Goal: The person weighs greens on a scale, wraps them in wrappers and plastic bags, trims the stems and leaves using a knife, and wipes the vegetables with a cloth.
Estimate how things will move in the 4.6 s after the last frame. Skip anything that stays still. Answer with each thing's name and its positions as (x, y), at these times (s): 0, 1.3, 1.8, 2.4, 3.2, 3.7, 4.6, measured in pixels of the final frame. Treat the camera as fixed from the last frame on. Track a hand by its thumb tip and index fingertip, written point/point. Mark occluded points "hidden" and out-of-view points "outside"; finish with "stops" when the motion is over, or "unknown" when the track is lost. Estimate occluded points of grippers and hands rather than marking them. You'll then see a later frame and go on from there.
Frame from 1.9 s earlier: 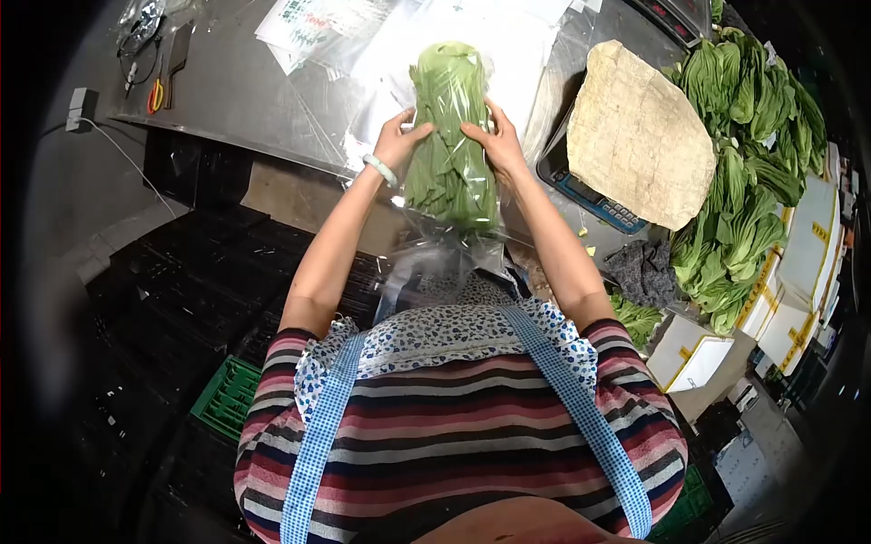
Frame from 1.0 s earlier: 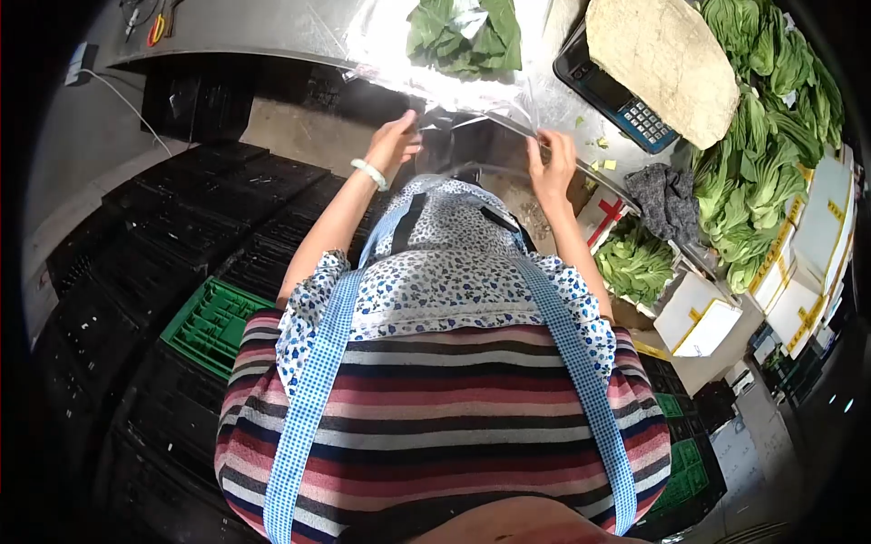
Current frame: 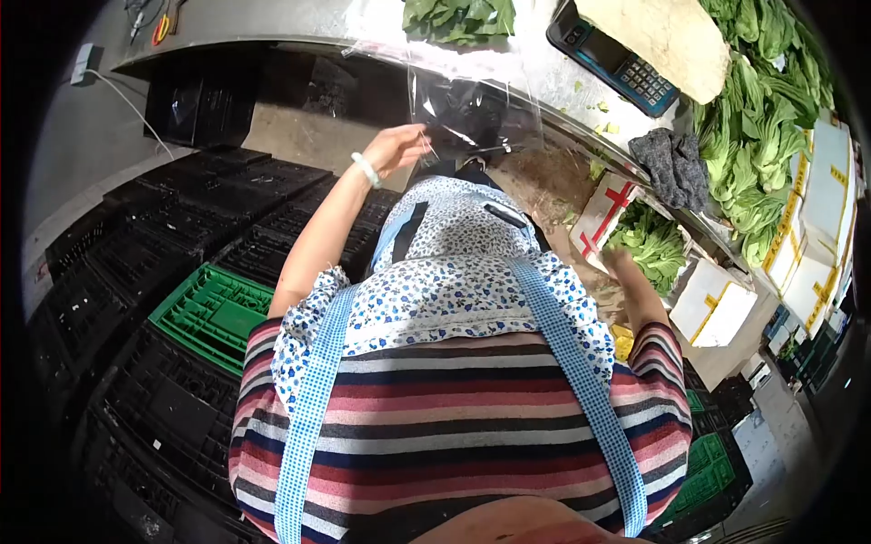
greens in a clear plastic bag: (460, 19) outside outside outside outside outside hidden
left hand: (411, 129)/(418, 124) (393, 20)/(393, 24) outside outside outside outside unknown
right hand: (599, 255)/(596, 246) (550, 13)/(537, 13) outside outside outside outside outside

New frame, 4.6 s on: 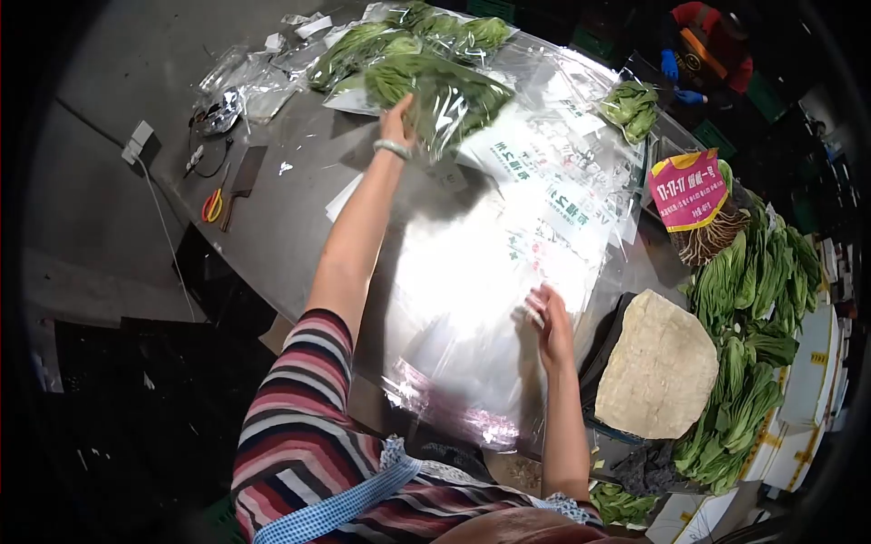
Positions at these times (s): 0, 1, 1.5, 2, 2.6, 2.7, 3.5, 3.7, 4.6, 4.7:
greens in a clear plastic bag: (438, 95) (413, 78) stops
head of leafy mustard greens: hidden (730, 467) (730, 467) (732, 468) (726, 478) (728, 484) (728, 509) (732, 504) (738, 442) (741, 451)
left hand: (408, 98)/(407, 97) (570, 486)/(576, 486) (673, 507)/(675, 503) (676, 507)/(679, 503) (690, 512)/(693, 509) (697, 516)/(698, 512) (721, 518)/(707, 523) (732, 509)/(718, 519) (744, 475)/(737, 455) (749, 476)/(744, 461)
right hand: (551, 299)/(540, 289) (616, 509)/(616, 507) (696, 475)/(697, 471) (723, 489)/(729, 496) (723, 501)/(718, 498) (719, 512)/(715, 504) (718, 539)/(725, 523) (725, 535)/(730, 521) (740, 494)/(748, 486) (744, 501)/(756, 496)

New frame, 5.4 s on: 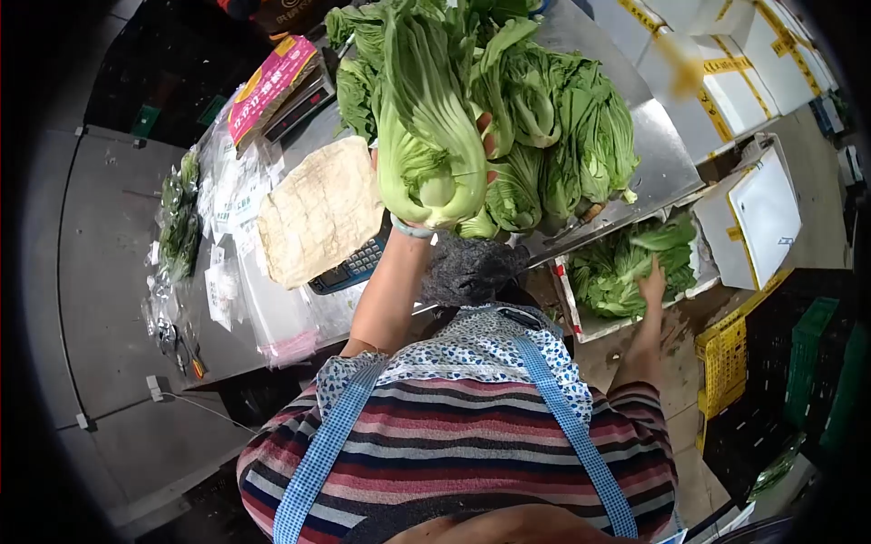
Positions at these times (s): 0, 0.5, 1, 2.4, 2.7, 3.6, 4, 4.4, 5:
head of leafy mustard greens: (430, 129) (424, 157) (340, 166) (297, 183) (299, 181) (287, 217) (277, 225) (276, 224) (242, 228)
dark gray cloth: (472, 269) (472, 269) (472, 269) (363, 225) (368, 234) (407, 230) (378, 225) (373, 232) (420, 255)
left hand: (371, 143)/(455, 106) (361, 195)/(384, 144) (358, 209)/(358, 179) (307, 242)/(332, 207) (312, 236)/(338, 207) (261, 248)/(274, 206) (257, 263)/(269, 217) (255, 263)/(272, 211) (241, 277)/(248, 230)
right hand: (638, 268)/(652, 254) (447, 228)/(448, 171) (385, 247)/(410, 177) (369, 275)/(339, 268) (380, 288)/(364, 292) (381, 216)/(392, 188) (362, 226)/(375, 206) (353, 229)/(356, 206) (416, 259)/(403, 239)

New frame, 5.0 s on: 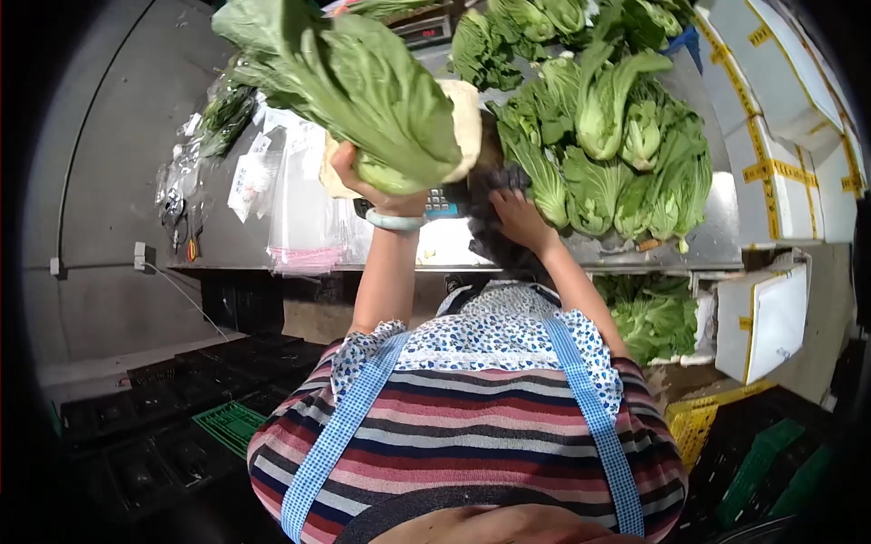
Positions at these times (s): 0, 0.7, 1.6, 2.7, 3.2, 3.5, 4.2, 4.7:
head of leafy mustard greens: (367, 98) (543, 203) (462, 201) (560, 275) (589, 294) (592, 297) (586, 285) (581, 279)
dark gray cloth: (497, 215) (547, 217) stops
knife with a wooden handle: (637, 248) (637, 248) (637, 248) (637, 318) (603, 304) (603, 307) (597, 291) (630, 354)
left hand: (341, 146)/(368, 104) (449, 241)/(444, 154) (437, 162)/(491, 149) (550, 246)/(579, 264) (598, 269)/(600, 282) (604, 276)/(603, 284) (594, 266)/(598, 277) (579, 252)/(599, 273)
right hand: (493, 216)/(491, 192) (505, 170)/(462, 187) (457, 218)/(535, 144) (644, 321)/(648, 307) (613, 337)/(631, 325) (614, 343)/(635, 330) (610, 328)/(631, 316) (637, 359)/(651, 348)

